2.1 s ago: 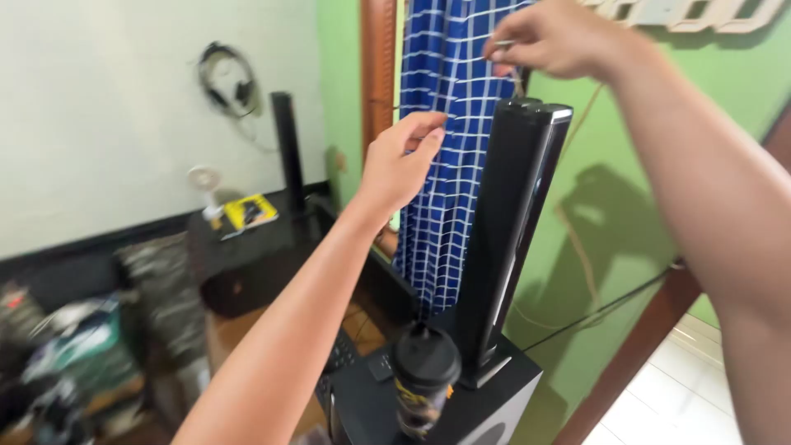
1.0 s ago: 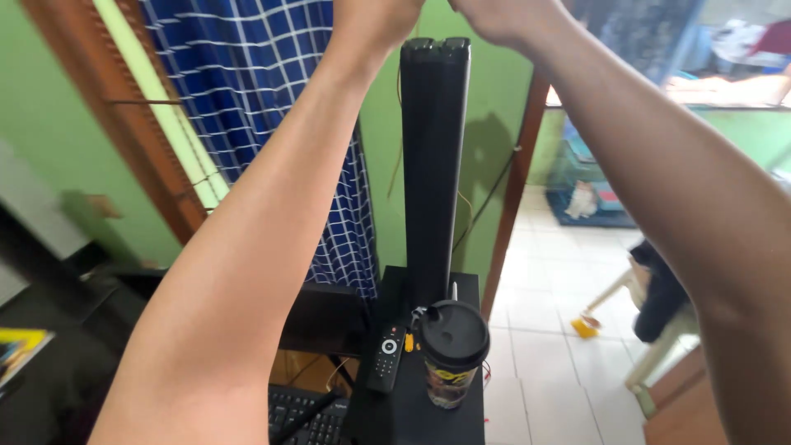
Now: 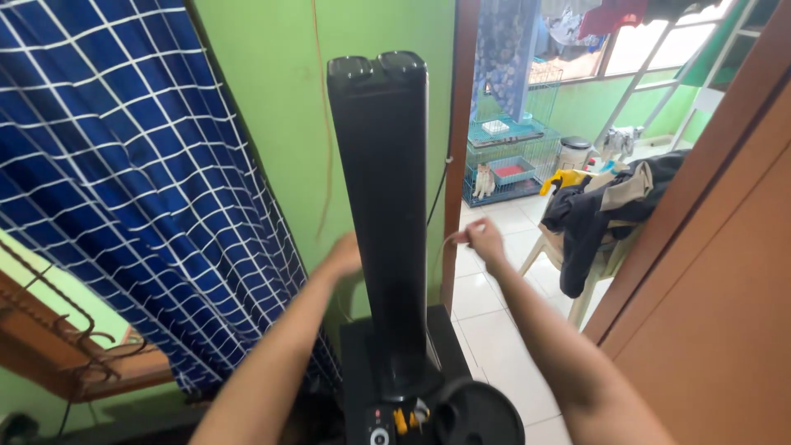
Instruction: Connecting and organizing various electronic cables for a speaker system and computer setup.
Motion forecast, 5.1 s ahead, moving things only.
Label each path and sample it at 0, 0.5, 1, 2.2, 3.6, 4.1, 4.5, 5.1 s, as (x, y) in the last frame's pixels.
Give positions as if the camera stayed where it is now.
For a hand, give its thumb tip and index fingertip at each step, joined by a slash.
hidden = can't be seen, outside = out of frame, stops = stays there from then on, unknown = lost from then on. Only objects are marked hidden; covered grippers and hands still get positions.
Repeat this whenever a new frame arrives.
beige network cable: (442, 246) (333, 276) (369, 284) (326, 335) (0, 307) outside (157, 381) (85, 391)
left hand: (378, 238)/(378, 237) (406, 239)/(404, 233) (372, 228)/(374, 230) (99, 320)/(166, 302) outside outside outside outside
right hand: (470, 223)/(468, 225) (440, 230)/(427, 232) (454, 231)/(443, 238) (154, 431)/(159, 348) (82, 348)/(116, 357) outside outside outside

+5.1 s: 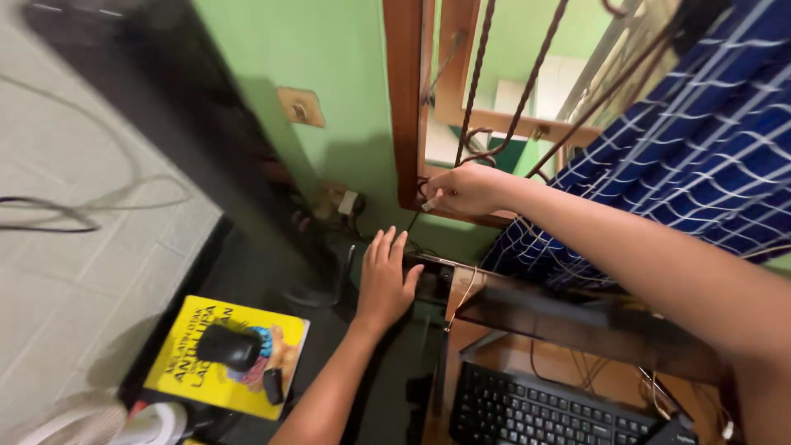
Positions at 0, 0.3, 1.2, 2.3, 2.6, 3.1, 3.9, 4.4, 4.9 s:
beige network cable: (531, 230) (505, 226) (401, 234) (467, 249) (392, 268) (396, 276) (395, 279) (393, 289) (385, 267)
left hand: (419, 269)/(401, 234) (415, 276)/(390, 253) (399, 251)/(386, 229) (398, 255)/(377, 228) (398, 254)/(376, 226) stops
right hand: (436, 205)/(433, 203) (436, 222)/(431, 223) (405, 235)/(402, 234) (399, 264)/(396, 262) (400, 266)/(383, 266) (407, 273)/(389, 278) (403, 279)/(383, 282) (404, 290)/(384, 288) (395, 264)/(377, 267)

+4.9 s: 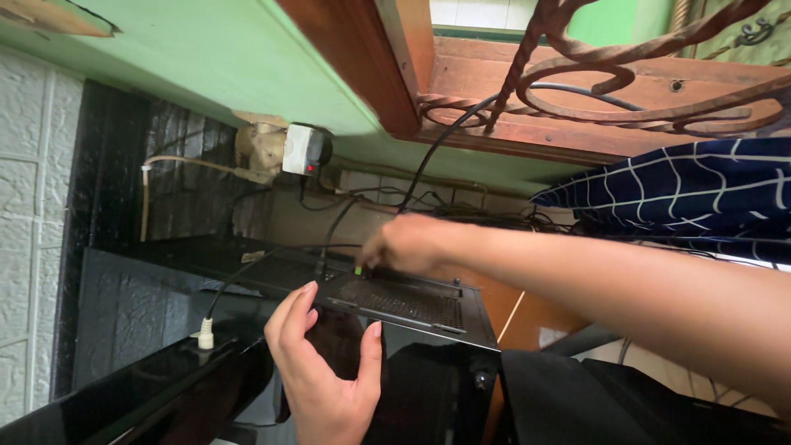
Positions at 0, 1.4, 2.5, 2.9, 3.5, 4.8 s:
beige network cable: (374, 263) (420, 277) (412, 272) (409, 271) (398, 273) (389, 265)
left hand: (375, 327)/(307, 286) (374, 328)/(312, 286) (374, 326)/(320, 286) stops
right hand: (390, 258)/(362, 263) (433, 277)/(398, 286) (419, 275)/(395, 283) (413, 275)/(391, 281) (413, 271)/(381, 278) (400, 264)/(379, 271)

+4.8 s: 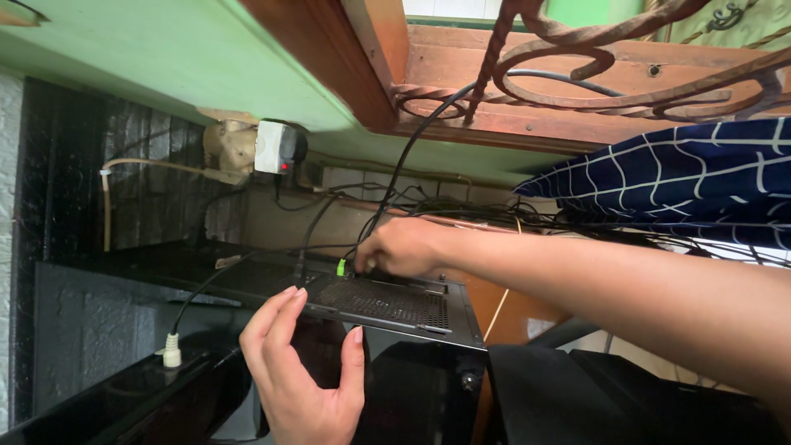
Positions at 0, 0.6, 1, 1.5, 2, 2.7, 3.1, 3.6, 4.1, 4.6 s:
beige network cable: (372, 262) (362, 262) (386, 259) (382, 258) (378, 249) (405, 237) (440, 236) (457, 241) (454, 252) (397, 237)
right hand: (383, 261)/(361, 270) (378, 263)/(346, 258) (380, 270)/(376, 268) (377, 265)/(376, 261) (387, 238)/(369, 249) (413, 232)/(404, 230) (454, 227)/(449, 226) (460, 227)/(464, 225) (462, 253)/(456, 244) (411, 232)/(398, 233)

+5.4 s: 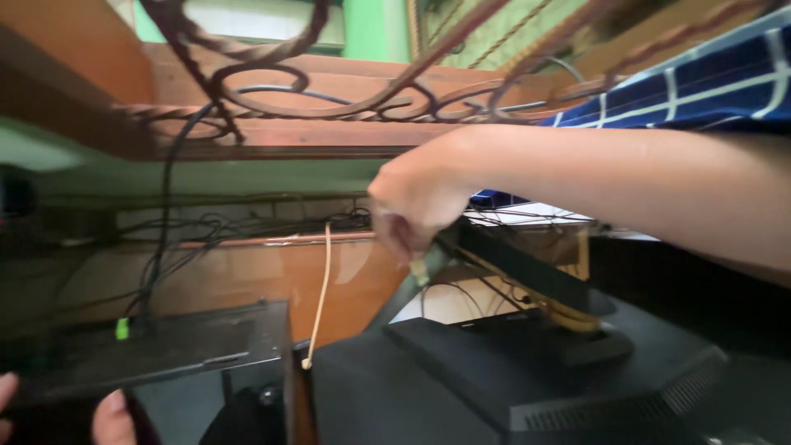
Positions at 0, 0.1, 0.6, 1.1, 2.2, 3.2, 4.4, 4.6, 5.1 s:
beige network cable: (418, 267) (443, 266) (512, 260) (518, 236) (196, 263) (159, 289) (182, 283) (304, 211) (275, 209)
left hand: (132, 387)/(63, 385) (143, 383)/(87, 372) (204, 388)/(227, 336) (282, 420)/(312, 391) (208, 419)/(116, 393) (197, 413)/(147, 382) (57, 381)/(28, 319) (36, 389)/outside (5, 409)/outside
right hand: (419, 260)/(407, 260) (443, 255)/(433, 263) (514, 243)/(502, 259) (530, 214)/(517, 234) (203, 256)/(196, 255) (173, 284)/(162, 286) (198, 275)/(189, 272) (183, 279)/(172, 280) (154, 289)/(141, 292)

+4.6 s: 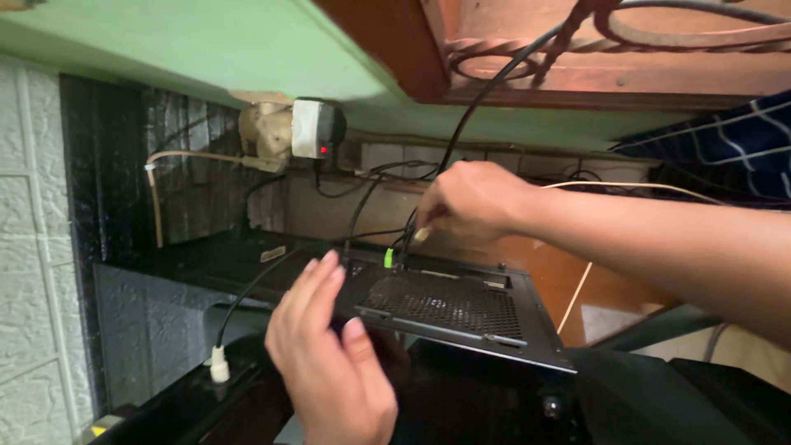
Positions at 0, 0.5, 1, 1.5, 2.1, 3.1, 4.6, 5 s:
beige network cable: (581, 184) (548, 176) (556, 171) (552, 173) (545, 182) (574, 186) outside outside
left hand: (355, 318)/(332, 269) (336, 326)/(314, 295) (341, 318)/(315, 306) (341, 318)/(312, 306) (342, 321)/(314, 302) (366, 323)/(356, 292) (428, 320)/(423, 319) (451, 323)/(425, 314)
right hand: (438, 232)/(426, 229) (416, 237)/(405, 236) (416, 227)/(404, 226) (423, 226)/(409, 226) (406, 237)/(392, 236) (444, 236)/(437, 234) outside outside

